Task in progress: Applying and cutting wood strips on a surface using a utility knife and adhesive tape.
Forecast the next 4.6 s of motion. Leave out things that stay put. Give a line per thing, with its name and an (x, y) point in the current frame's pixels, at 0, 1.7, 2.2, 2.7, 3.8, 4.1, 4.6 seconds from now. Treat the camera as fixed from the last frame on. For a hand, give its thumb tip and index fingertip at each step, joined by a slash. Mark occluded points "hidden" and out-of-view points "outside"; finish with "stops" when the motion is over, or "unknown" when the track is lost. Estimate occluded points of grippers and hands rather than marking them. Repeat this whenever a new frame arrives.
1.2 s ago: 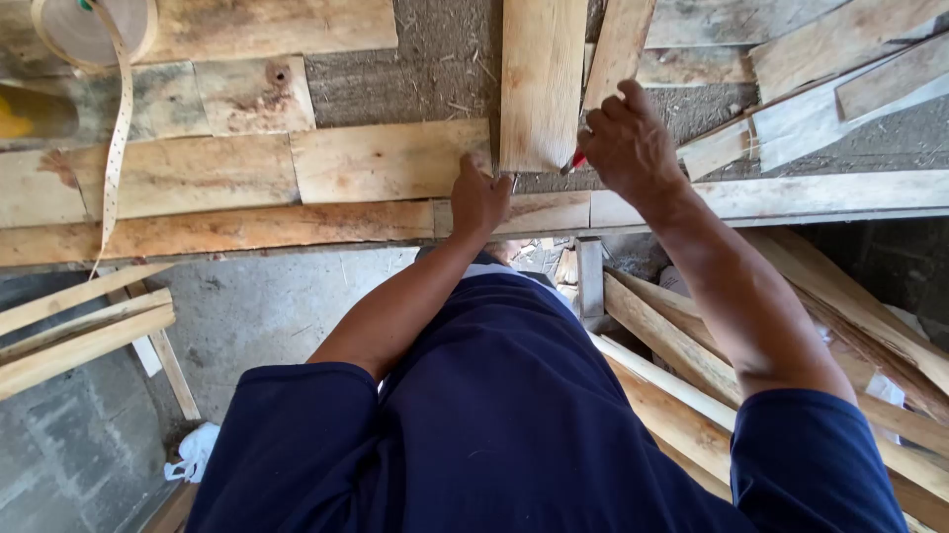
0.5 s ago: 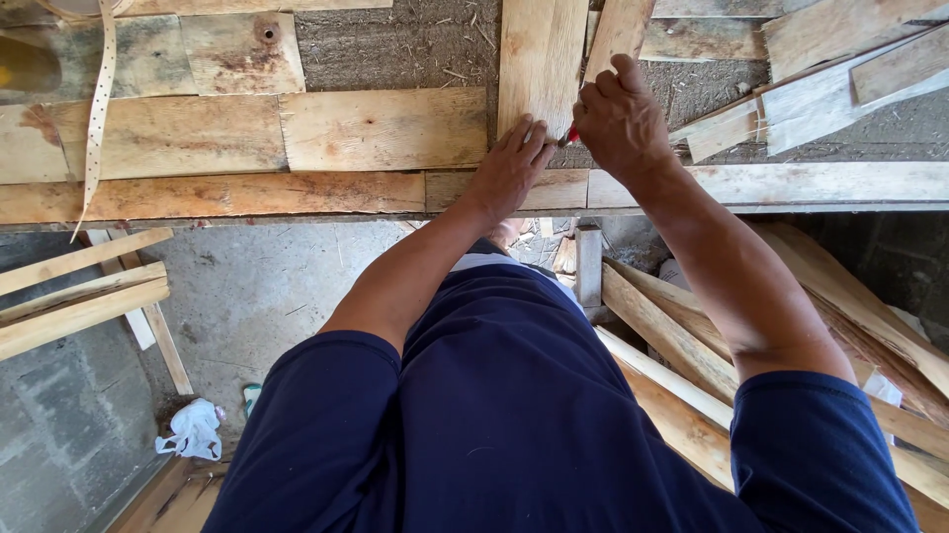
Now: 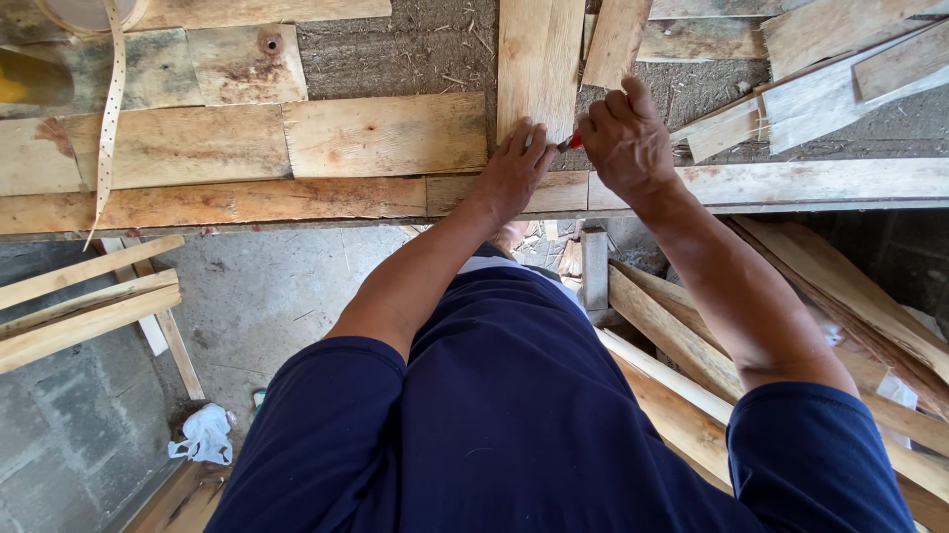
wide pale wood veneer strip: (540, 47) (525, 12) stops
red utility knife: (574, 142) hidden hidden hidden outside stops
left hand: (534, 169)/(551, 140) (518, 175)/(548, 147) (513, 161)/(553, 133) (520, 169)/(549, 140) (509, 174)/(546, 149) stops
right hand: (591, 125)/(602, 126) outside unknown

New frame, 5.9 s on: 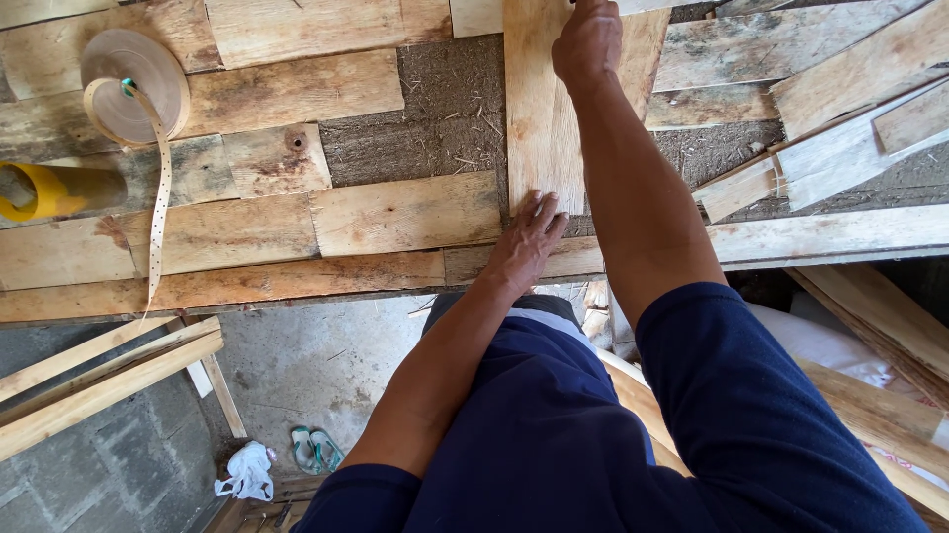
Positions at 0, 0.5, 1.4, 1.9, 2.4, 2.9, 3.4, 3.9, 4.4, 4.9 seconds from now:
red utility knife: hidden (572, 21) (572, 63) (573, 85) (579, 118) (578, 147) (574, 158) (580, 187) (572, 209) (575, 235)
left hand: (533, 240)/(567, 211) (534, 244)/(566, 213) (530, 246)/(567, 218) (538, 251)/(565, 223) (540, 252)/(566, 227) (545, 255)/(568, 229) (536, 256)/(563, 225) (544, 253)/(568, 234) (535, 252)/(568, 228) (535, 249)/(568, 226)
right hand: (581, 31)/(583, 9) (589, 58)/outside (595, 110)/(590, 45) (588, 133)/(590, 66) (600, 157)/(591, 100) (587, 188)/(590, 127) (572, 204)/(592, 144) (577, 224)/(589, 173) (576, 236)/(584, 194) (584, 262)/(585, 220)

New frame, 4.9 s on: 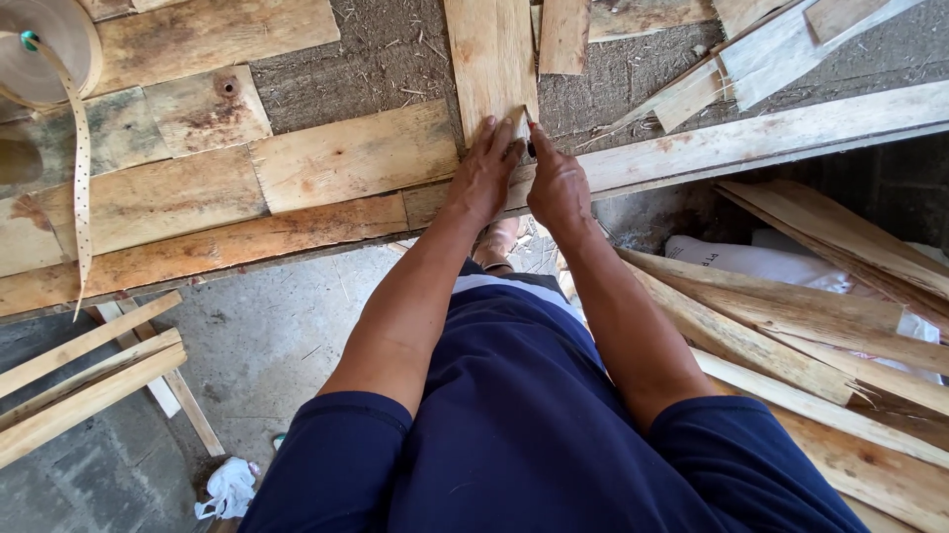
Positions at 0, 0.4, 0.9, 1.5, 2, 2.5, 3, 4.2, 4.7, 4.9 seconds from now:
wide pale wood veneer strip: (491, 41) (491, 41) (491, 41) (495, 17) outside outside outside (512, 23) (458, 31) (448, 14)
red utility knife: (531, 142) (532, 149) (532, 160) (574, 163) (558, 103) (548, 114) (559, 117) (594, 98) (751, 41) (580, 52)
long thin wood veneer sliver: hidden hidden hidden hidden hidden hidden (514, 140) (572, 22) (732, 24) (715, 19)
left hand: (495, 169)/(524, 140) (484, 168)/(524, 137) (487, 165)/(523, 131) (497, 151)/(519, 123) (479, 84)/(456, 69) (505, 53)/(469, 60) (534, 87)/(493, 49) (503, 110)/(495, 96) (444, 112)/(442, 106) (409, 83)/(416, 96)
right hand: (544, 168)/(538, 125) (545, 175)/(540, 137) (540, 186)/(539, 147) (577, 184)/(580, 160) (541, 127)/(556, 128) (525, 134)/(529, 124) (537, 135)/(531, 130) (567, 105)/(566, 102) (750, 22)/(743, 34) (573, 63)/(585, 67)

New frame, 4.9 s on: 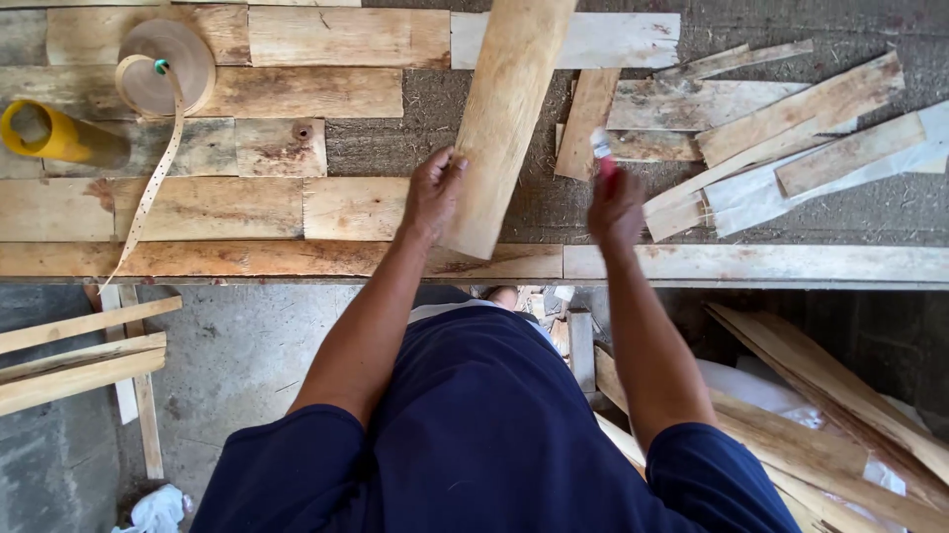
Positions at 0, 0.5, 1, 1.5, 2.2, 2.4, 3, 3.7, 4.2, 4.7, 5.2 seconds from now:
wide pale wood veneer strip: (507, 116) (424, 141) (437, 133) (441, 137) (430, 140) (429, 142) (425, 132) stops
red utility knife: (607, 166) (565, 182) (558, 180) (556, 180) (554, 176) (546, 156) (535, 134) (535, 137) (535, 138) (534, 157) (534, 161)
left hand: (465, 160)/(468, 170) (397, 120)/(374, 126) (410, 113)/(388, 118) (410, 125)/(388, 109) (462, 134)/(452, 137) (509, 152)/(519, 144) (503, 162)/(525, 145) (500, 164)/(526, 143) (498, 163)/(525, 142) stops
right hand: (600, 173)/(609, 178) (555, 191)/(568, 187) (550, 186)/(559, 176) (544, 185)/(556, 179) (546, 182)/(557, 166) (546, 162)/(553, 141) (534, 153)/(542, 118) (537, 155)/(544, 121) (538, 169)/(545, 125) (540, 175)/(542, 138) (542, 185)/(542, 149)

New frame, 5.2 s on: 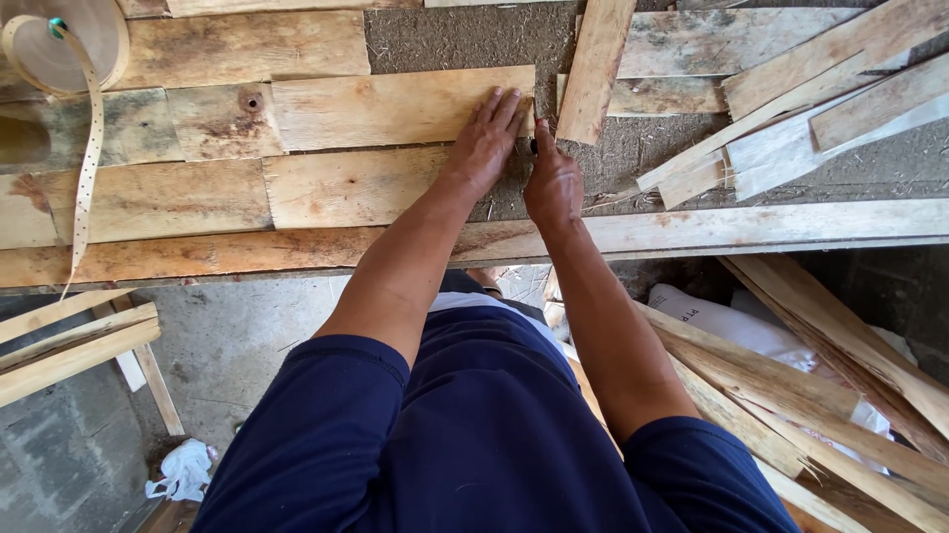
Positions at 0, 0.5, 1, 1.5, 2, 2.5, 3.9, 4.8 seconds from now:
red utility knife: (535, 138) (539, 155) (545, 131) (539, 111) (537, 103) (541, 136) (541, 104) (549, 145)
left hand: (487, 135)/(523, 105) (494, 136)/(522, 110) (496, 138)/(519, 117) (495, 132)/(523, 91) (502, 131)/(517, 91) (496, 127)/(523, 91) (509, 130)/(526, 89) (507, 129)/(524, 97)
right hand: (546, 167)/(545, 123) (549, 176)/(546, 133) (549, 152)/(552, 119) (546, 127)/(548, 87) (545, 122)/(547, 79) (554, 152)/(546, 117) (542, 116)/(551, 84) (557, 154)/(549, 129)

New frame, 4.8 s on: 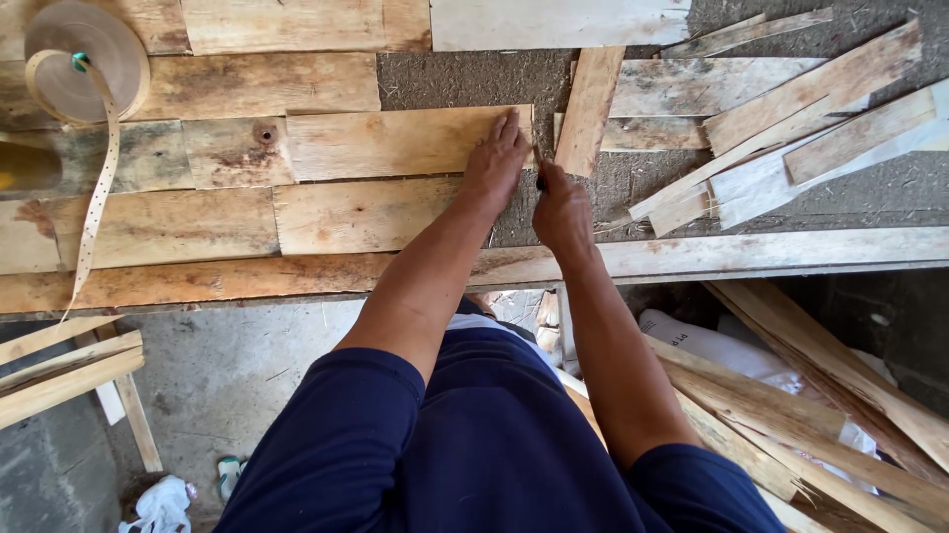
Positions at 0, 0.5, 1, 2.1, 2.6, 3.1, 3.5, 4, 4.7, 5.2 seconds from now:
wide pale wood veneer strip: (409, 142) (409, 142) (413, 147) (464, 103) outside outside outside outside outside outside
red utility knife: (541, 176) (570, 199) (565, 187) (576, 216) stops
left hand: (501, 162)/(518, 132) (469, 160)/(488, 98) (458, 153)/(487, 107) (323, 101)/(312, 83) (314, 9)/outside (326, 14)/outside (340, 5)/outside (327, 9)/outside stops
right hand: (550, 186)/(542, 163) (582, 217)/(584, 218) (563, 191)/(569, 173) (589, 108)/(586, 108) (577, 12)/outside outside outside outside outside outside

